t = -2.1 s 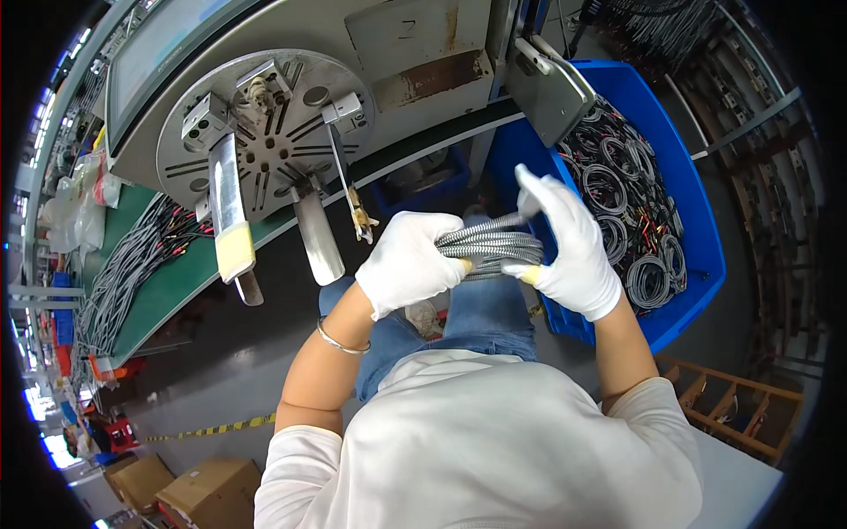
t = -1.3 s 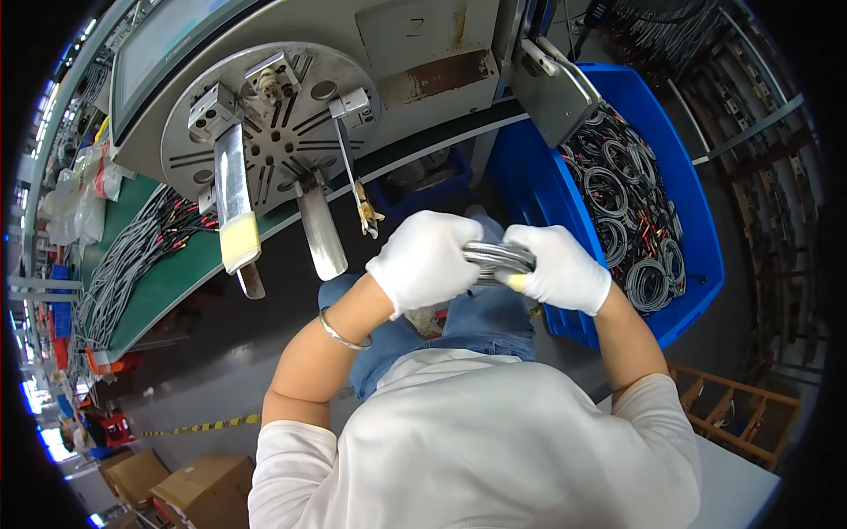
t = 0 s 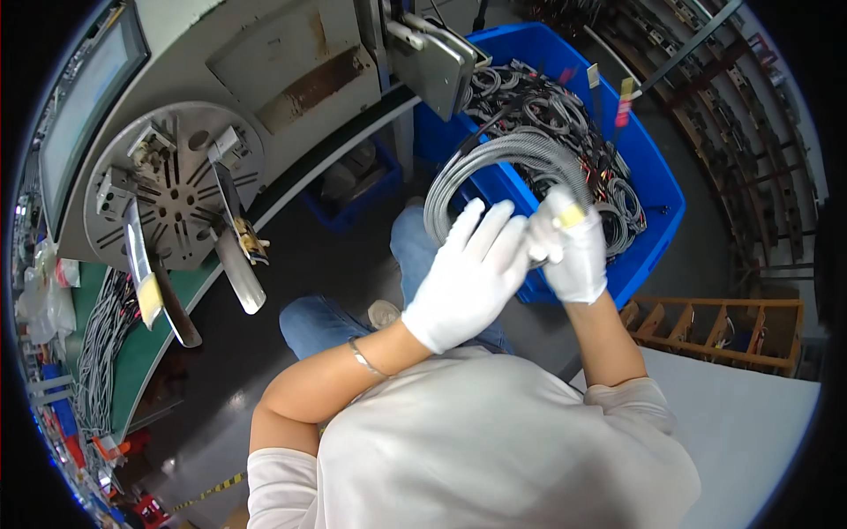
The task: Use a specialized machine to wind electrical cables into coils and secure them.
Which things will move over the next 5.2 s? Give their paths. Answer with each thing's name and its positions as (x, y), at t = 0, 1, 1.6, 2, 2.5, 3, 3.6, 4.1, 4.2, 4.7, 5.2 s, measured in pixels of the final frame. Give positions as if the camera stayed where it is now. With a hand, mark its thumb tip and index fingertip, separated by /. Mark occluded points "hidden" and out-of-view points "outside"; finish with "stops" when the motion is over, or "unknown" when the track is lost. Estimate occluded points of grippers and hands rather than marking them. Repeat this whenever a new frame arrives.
grey braided cable with red and black plugs: (510, 179) outside outside (548, 53) (527, 190) (598, 197) hidden hidden hidden hidden hidden
grey braided cable with red and black plugs: hidden hidden hidden hidden hidden hidden hidden hidden (124, 371) (136, 367) (81, 399)
left hand: (507, 279)/(513, 256) (393, 9)/(389, 25) (389, 11)/(378, 14) (504, 87)/(480, 89) (498, 226)/(500, 198) (391, 307)/(373, 269) (139, 353)/(124, 355) (124, 326)/(127, 325) (126, 341)/(129, 342) (152, 311)/(151, 311) (42, 334)/(39, 340)
right hand: (548, 190)/(557, 220) outside outside (646, 58)/(628, 65) (559, 147)/(559, 161) (618, 144)/(609, 145) (498, 192)/(497, 194) (510, 209)/(513, 211) (497, 209)/(501, 210) (468, 225)/(474, 221) (446, 218)/(446, 214)

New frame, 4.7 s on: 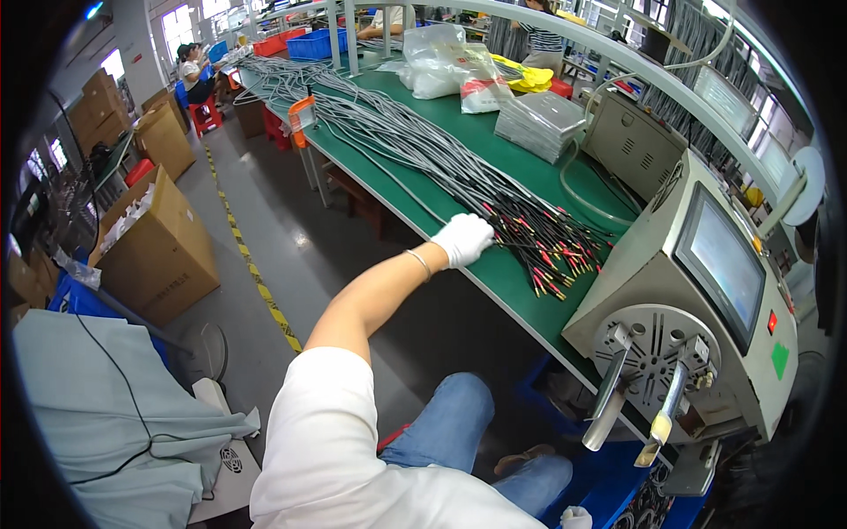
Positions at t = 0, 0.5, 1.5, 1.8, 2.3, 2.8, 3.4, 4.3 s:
grey braided cable with red and black plugs: (421, 202) (483, 179) (667, 425) (678, 417) (571, 339) (549, 340) (596, 319) (594, 328)
left hand: (486, 238)/(484, 235) (578, 154)/(573, 143) (656, 417)/(672, 417) (670, 392)/(686, 397) (676, 359)/(686, 350) (665, 356)/(670, 345) (555, 310)/(557, 302) (520, 311)/(517, 306)
right hand: (567, 509)/(567, 511) (583, 499)/(582, 496) (634, 465)/(634, 455) (671, 462)/(662, 454) (670, 395)/(683, 395) (696, 386)/(701, 393) (686, 385)/(688, 386) (695, 456)/(687, 451)

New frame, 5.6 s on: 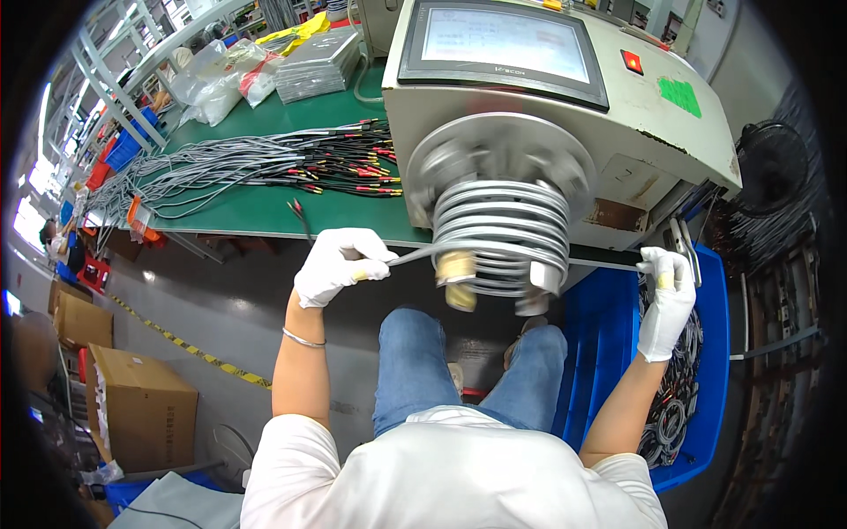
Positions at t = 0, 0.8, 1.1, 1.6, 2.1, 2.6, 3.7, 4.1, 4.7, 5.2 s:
grey braided cable with red and black plugs: (500, 235) (495, 243) (521, 367) (567, 366) (614, 378) (679, 419) (692, 220) (669, 364) (607, 346) (600, 354)
left hand: (384, 274)/(385, 261) (479, 270)/(420, 200) (483, 380)/(501, 353) (551, 342)/(556, 330) (599, 353)/(596, 352) (677, 341)/(676, 342) (675, 209)/(665, 200) (621, 318)/(632, 286) (603, 348)/(599, 333) (587, 373)/(578, 362)
right hand: (663, 253)/(651, 253) (519, 268)/(568, 178) (539, 376)/(548, 343) (564, 369)/(572, 361) (651, 375)/(630, 370) (699, 343)/(696, 332) (675, 208)/(677, 200) (691, 302)/(697, 275) (623, 351)/(625, 339) (601, 354)/(614, 348)

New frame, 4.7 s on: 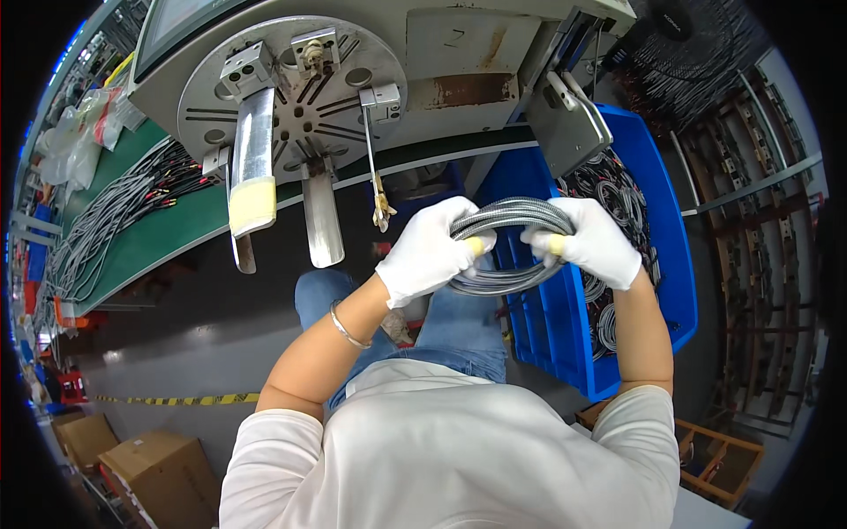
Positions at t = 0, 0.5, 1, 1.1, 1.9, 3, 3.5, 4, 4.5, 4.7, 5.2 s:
grey braided cable with red and black plugs: (511, 243) (505, 257) (514, 249) (506, 248) (531, 232) (618, 95) (583, 41) (580, 48) (620, 223) (626, 305) hidden
left hand: (503, 249)/(495, 231) (496, 283)/(482, 272) (489, 257)/(487, 234) (498, 252)/(487, 238) (554, 262)/(522, 280) (598, 136)/(585, 132) (554, 56)/(544, 64) (549, 52)/(540, 61) (481, 291)/(477, 261) (345, 276)/(340, 270) (141, 213)/(129, 201)
right hand: (536, 243)/(534, 229) (505, 255)/(520, 245) (510, 249)/(528, 245) (510, 251)/(530, 245) (527, 214)/(515, 189) (637, 96)/(624, 98) (584, 47)/(576, 62) (576, 46)/(570, 61) (655, 223)/(649, 225) (651, 271)/(645, 268) (608, 268)/(609, 273)

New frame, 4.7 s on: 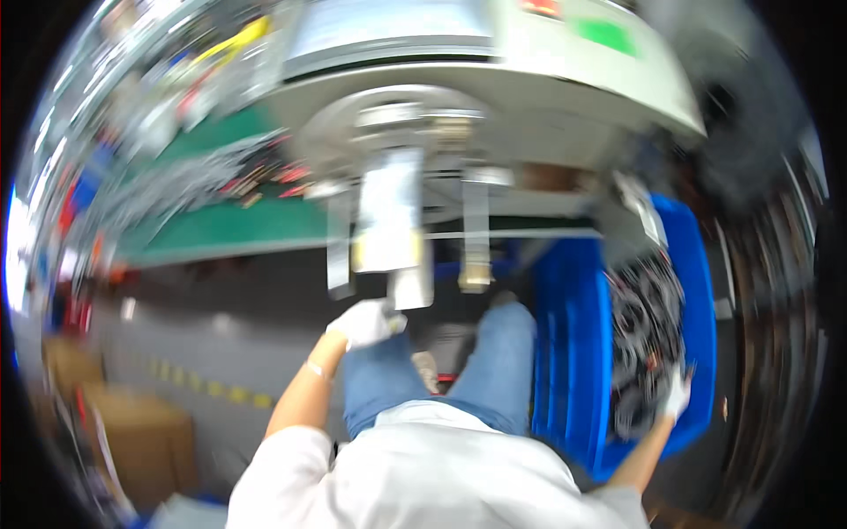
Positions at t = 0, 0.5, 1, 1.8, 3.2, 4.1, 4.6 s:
grey braided cable with red and black plugs: hidden hidden (154, 149) (217, 216) (326, 203) (410, 209) (411, 215)
left hand: (401, 324)/(396, 316) (212, 204)/(202, 189) (174, 127)/(177, 131) (408, 196)/(417, 192) (270, 244)/(269, 237) (283, 264)/(283, 259) (290, 278)/(287, 267)
right hand: (678, 365)/(673, 361) (639, 357)/(638, 363) (637, 347)/(635, 350) (684, 248)/(674, 235) (604, 204)/(597, 192) unknown

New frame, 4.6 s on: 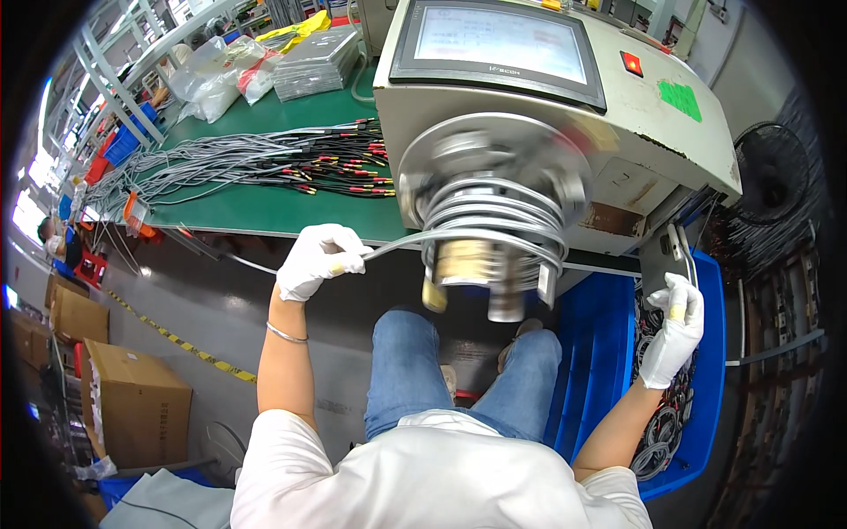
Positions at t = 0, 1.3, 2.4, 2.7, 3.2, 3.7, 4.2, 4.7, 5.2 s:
grey braided cable with red and black plugs: (487, 227) (472, 382) (599, 393) (626, 419) (701, 320) (690, 216) (685, 257) (613, 351) (603, 355)
left hand: (358, 266)/(355, 255) (439, 343)/(440, 305) (598, 357)/(589, 360) (624, 381)/(622, 379) (686, 281)/(691, 247) (667, 211)/(665, 206) (663, 241)/(658, 229) (611, 357)/(619, 329) (584, 356)/(595, 340)
right hand: (681, 284)/(670, 278) (509, 410)/(506, 373) (617, 341)/(624, 316) (634, 363)/(644, 342) (711, 247)/(701, 253) (686, 215)/(687, 210) (688, 232)/(691, 222) (635, 341)/(630, 332) (611, 351)/(611, 340)

